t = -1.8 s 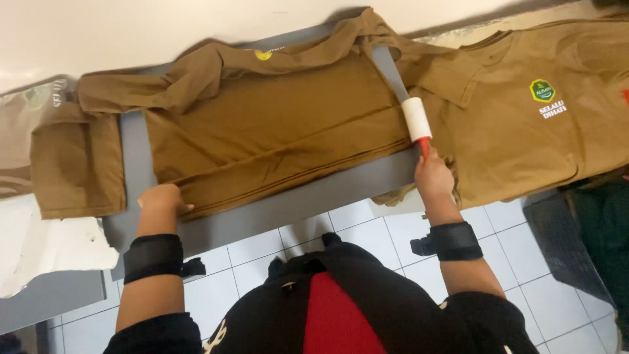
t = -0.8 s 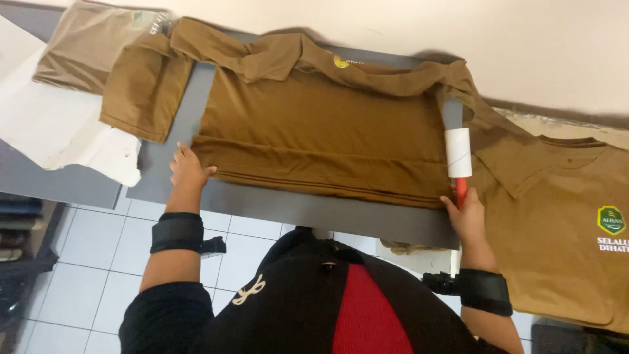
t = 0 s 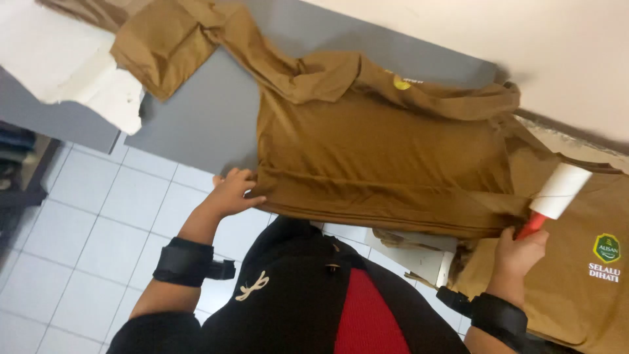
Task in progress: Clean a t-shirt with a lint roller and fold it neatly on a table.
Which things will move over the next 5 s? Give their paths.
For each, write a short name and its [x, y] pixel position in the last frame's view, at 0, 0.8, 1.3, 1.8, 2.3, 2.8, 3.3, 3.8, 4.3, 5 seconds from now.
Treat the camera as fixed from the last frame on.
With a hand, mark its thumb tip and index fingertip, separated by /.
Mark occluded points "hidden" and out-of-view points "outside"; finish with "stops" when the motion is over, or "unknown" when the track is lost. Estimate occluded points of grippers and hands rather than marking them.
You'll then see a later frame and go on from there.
lint roller with red handle: [552, 202] [556, 207] [534, 217] [525, 193] [478, 164] [432, 159] [421, 154] [386, 125] [150, 97] [283, 88]
brown long-sleeve shirt with yellow 26 print: [383, 152] [373, 136] [377, 141] [351, 96] [378, 126] [387, 136] [382, 128] [362, 134] [371, 128] [378, 131]
left hand: [263, 202]/[254, 191] [186, 88]/[172, 71] [205, 14]/outside outside [143, 155]/[138, 131] [150, 148]/[141, 131] [47, 70]/[9, 60] [95, 105]/[100, 92] [102, 99]/[108, 76] [114, 119]/[108, 76]
right hand: [510, 227]/[526, 232] [511, 221]/[524, 229] [496, 244]/[502, 253] [484, 223]/[492, 229] [463, 192]/[472, 199] [418, 185]/[426, 179] [410, 180]/[425, 170] [375, 155]/[389, 154] [175, 134]/[182, 117] [290, 123]/[300, 113]

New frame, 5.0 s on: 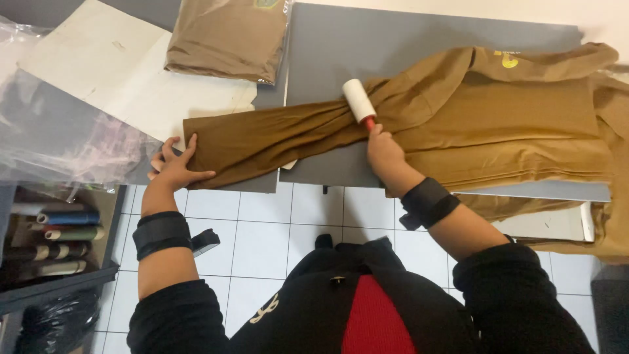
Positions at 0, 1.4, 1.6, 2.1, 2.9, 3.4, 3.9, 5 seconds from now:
lint roller with red handle: [362, 107] [492, 95] [539, 103] [572, 130] [601, 136] [613, 179] [538, 113] [514, 95]
brown long-sleeve shirt with yellow 26 print: [482, 123] [474, 132] [482, 127] [476, 129] [496, 113] [433, 130] [441, 142] [453, 149]
left hand: [214, 179]/[197, 140] [221, 165]/[199, 130] [211, 181]/[190, 150] [186, 162]/[168, 164] [436, 71]/[443, 50] [408, 86]/[415, 79] [398, 144]/[417, 129] [401, 151]/[405, 124]
right hand: [376, 138]/[382, 126] [499, 120]/[507, 120] [533, 126]/[545, 128] [554, 165]/[566, 162] [582, 167]/[590, 164] [596, 205]/[602, 204] [553, 147]/[560, 136] [539, 117]/[544, 114]

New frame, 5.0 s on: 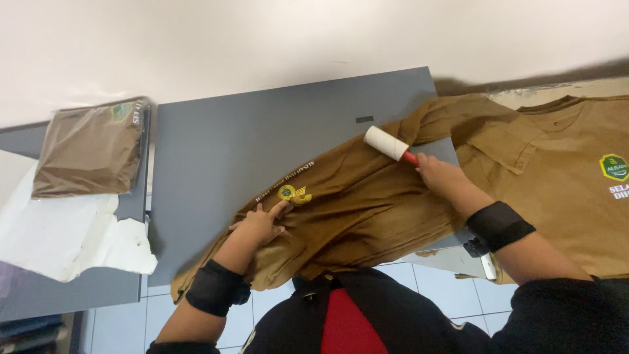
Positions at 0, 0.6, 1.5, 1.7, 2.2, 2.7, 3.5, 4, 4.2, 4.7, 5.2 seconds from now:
lint roller with red handle: [393, 148] [492, 125] [492, 255] [496, 264] [472, 199] [339, 176] [347, 170] [422, 198] [384, 197] [403, 212] [455, 187]
brown long-sleeve shirt with yellow 26 print: [339, 216] [323, 225] [321, 185] [309, 170] [305, 193] [290, 214] [290, 212] [288, 220] [293, 217] [289, 218] [295, 209]
left hand: [284, 231]/[286, 200] [256, 238]/[237, 209] [373, 104]/[374, 107] [375, 77]/[377, 79] [296, 162]/[299, 164] [293, 187]/[305, 172] [299, 177]/[290, 178] [298, 182]/[287, 186] [300, 178]/[287, 182] [297, 176]/[284, 186] [301, 170]/[289, 174]
right hand: [420, 166]/[426, 161] [494, 157]/[509, 157] [470, 293]/[483, 294] [471, 299]/[480, 302] [470, 241]/[481, 233] [354, 204]/[365, 201] [358, 204]/[370, 201] [418, 223]/[427, 224] [387, 233]/[401, 233] [405, 244]/[417, 247] [466, 224]/[481, 214]

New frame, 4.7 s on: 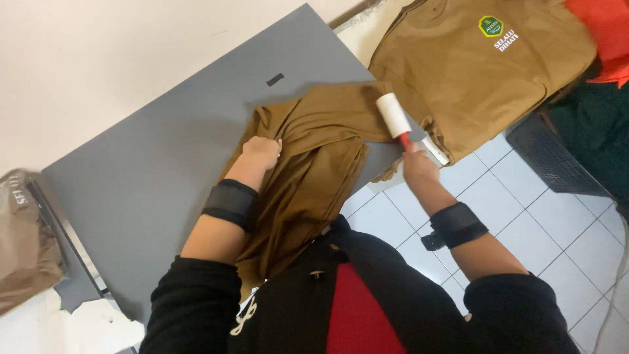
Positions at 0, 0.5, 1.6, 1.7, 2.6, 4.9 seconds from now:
lint roller with red handle: [396, 122] [435, 74] [384, 5] [385, 3] outside outside
brown long-sleeve shirt with yellow 26 print: [293, 187] [293, 176] [293, 165] [293, 166] [287, 159] [265, 120]
left hand: [280, 143]/[271, 160] [281, 135]/[269, 147] [282, 147]/[288, 130] [280, 149]/[287, 130] [237, 236]/[218, 202] [40, 107]/[45, 98]
right hand: [405, 153]/[414, 150] [449, 105]/[457, 90] outside outside [348, 115]/[345, 102] [535, 143]/[533, 148]

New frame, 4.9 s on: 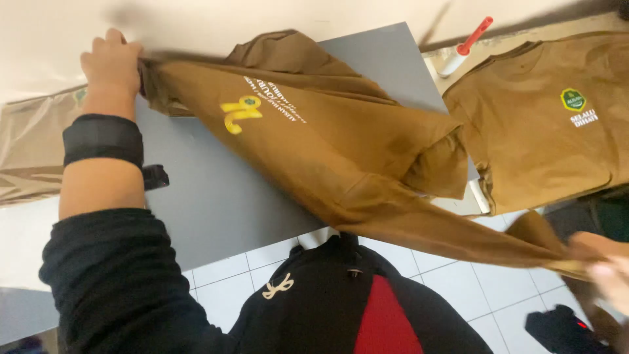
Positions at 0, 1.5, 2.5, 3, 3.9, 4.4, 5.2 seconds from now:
brown long-sleeve shirt with yellow 26 print: [329, 143] [344, 138] [362, 110] [446, 121] [360, 126] [350, 140] [335, 112]
left hand: [131, 62]/[138, 55] [244, 192]/[233, 190] [187, 49]/[190, 45] [174, 151]/[145, 103] [225, 186]/[222, 173] [231, 102]/[233, 76] [212, 44]/[196, 12]
right hand: [577, 251]/[572, 254] [522, 116]/[519, 107] outside outside [468, 154]/[463, 133] [411, 55]/[402, 48] [380, 31]/[385, 3]

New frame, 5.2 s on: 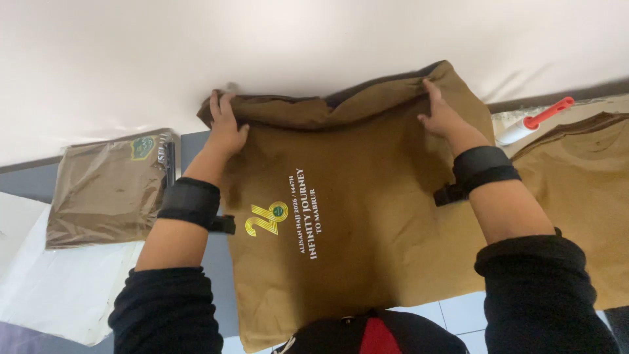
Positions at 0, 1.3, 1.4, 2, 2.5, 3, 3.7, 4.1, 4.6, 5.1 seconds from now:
lint roller with red handle: [529, 124] [531, 142] [532, 146] [581, 212] [370, 265] [492, 226] [425, 265] [514, 247] [507, 246] [370, 278]
brown long-sleeve shirt with yellow 26 print: [359, 206] [383, 233] stops
left hand: [244, 125]/[232, 97] [275, 289]/[252, 267] [276, 291]/[252, 269] [284, 288]/[266, 264] [284, 286]/[271, 260] [278, 287]/[264, 260] [277, 287]/[261, 260] [279, 288]/[264, 259] [278, 293]/[262, 266] [279, 288]/[264, 261]
right hand: [422, 113]/[431, 86] [543, 141]/[540, 133] [552, 143]/[547, 137] [594, 251]/[604, 241] [389, 294]/[389, 282] [487, 254]/[495, 247] [438, 297]/[441, 290] [513, 274]/[523, 269] [510, 276]/[527, 264] [394, 308]/[399, 285]

